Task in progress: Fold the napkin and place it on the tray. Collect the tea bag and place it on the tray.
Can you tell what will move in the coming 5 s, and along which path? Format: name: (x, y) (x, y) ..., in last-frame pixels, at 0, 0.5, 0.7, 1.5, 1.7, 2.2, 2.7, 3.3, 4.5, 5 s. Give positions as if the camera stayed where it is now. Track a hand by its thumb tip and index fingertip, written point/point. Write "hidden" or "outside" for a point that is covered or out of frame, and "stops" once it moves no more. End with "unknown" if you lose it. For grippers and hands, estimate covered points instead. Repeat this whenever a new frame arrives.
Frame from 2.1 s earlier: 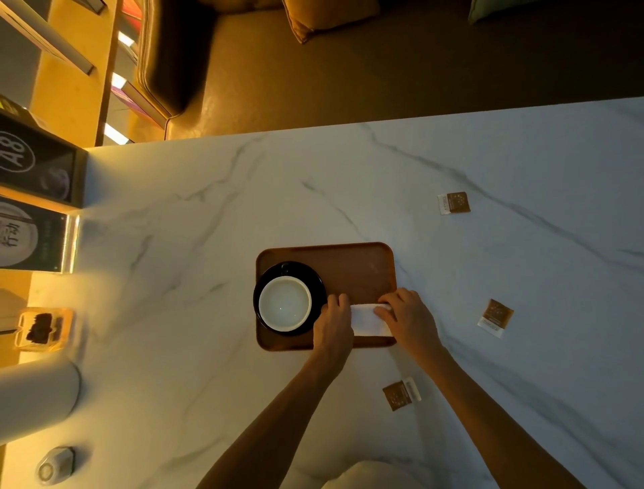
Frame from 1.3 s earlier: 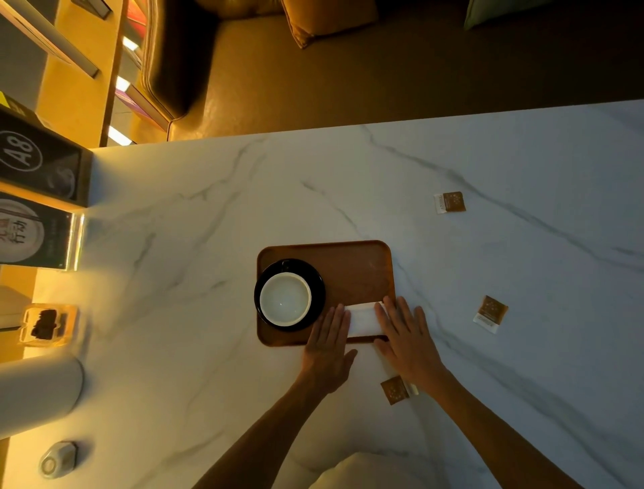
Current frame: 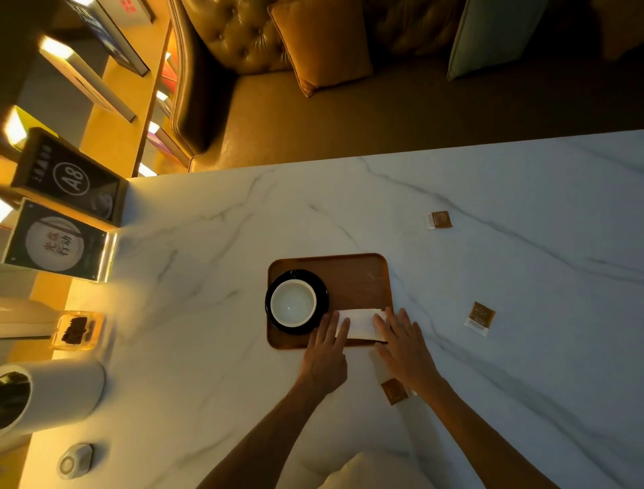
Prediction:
brown and white tea bag: (396, 390) (396, 390) (396, 390) (410, 383) (426, 370) (415, 334) (425, 338) (409, 294) hidden hidden
brown and white tea bag: (480, 318) (480, 318) (480, 318) (480, 318) (480, 318) (474, 320) (450, 318) (400, 286) hidden hidden
brown and white tea bag: (439, 220) (439, 220) (439, 220) (439, 220) (439, 220) (439, 220) (439, 220) (439, 220) (376, 268) (358, 280)
left hand: (341, 355)/(344, 316) (335, 396)/(328, 364) (354, 387)/(347, 382) (415, 388)/(405, 384) (432, 377)/(440, 380) (426, 336)/(433, 333) (428, 322)/(440, 325) (409, 281)/(417, 285) (375, 262)/(388, 263) (358, 275)/(369, 268)
right hand: (376, 343)/(379, 316) (419, 391)/(427, 367) (438, 389)/(437, 382) (421, 382)/(421, 383) (439, 357)/(437, 358) (481, 321)/(481, 310) (456, 317)/(462, 314) (441, 265)/(443, 265) (385, 262)/(391, 260) (373, 278)/(372, 274)

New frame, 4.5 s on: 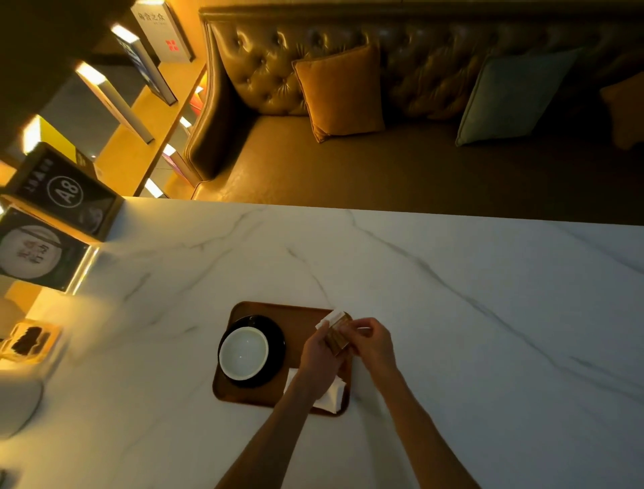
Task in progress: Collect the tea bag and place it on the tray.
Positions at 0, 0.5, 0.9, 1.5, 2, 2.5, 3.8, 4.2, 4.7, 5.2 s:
brown and white tea bag: (338, 329) (311, 342) (310, 349) (321, 329) (324, 334) (324, 332) (328, 342) stops
left hand: (332, 325)/(348, 328) (306, 338)/(322, 332) (294, 346)/(298, 344) (305, 330)/(311, 328) (308, 331)/(315, 326) (303, 328)/(315, 324) (312, 333)/(312, 329) (309, 337)/(309, 331) (306, 336)/(309, 328) (309, 347)/(316, 338)
right hand: (342, 328)/(350, 325) (320, 346)/(321, 340) (318, 354)/(314, 345) (326, 328)/(321, 322) (332, 335)/(327, 326) (332, 333)/(331, 323) (342, 337)/(341, 328) (345, 338)/(346, 331) (344, 345)/(342, 335) (339, 347)/(341, 336)

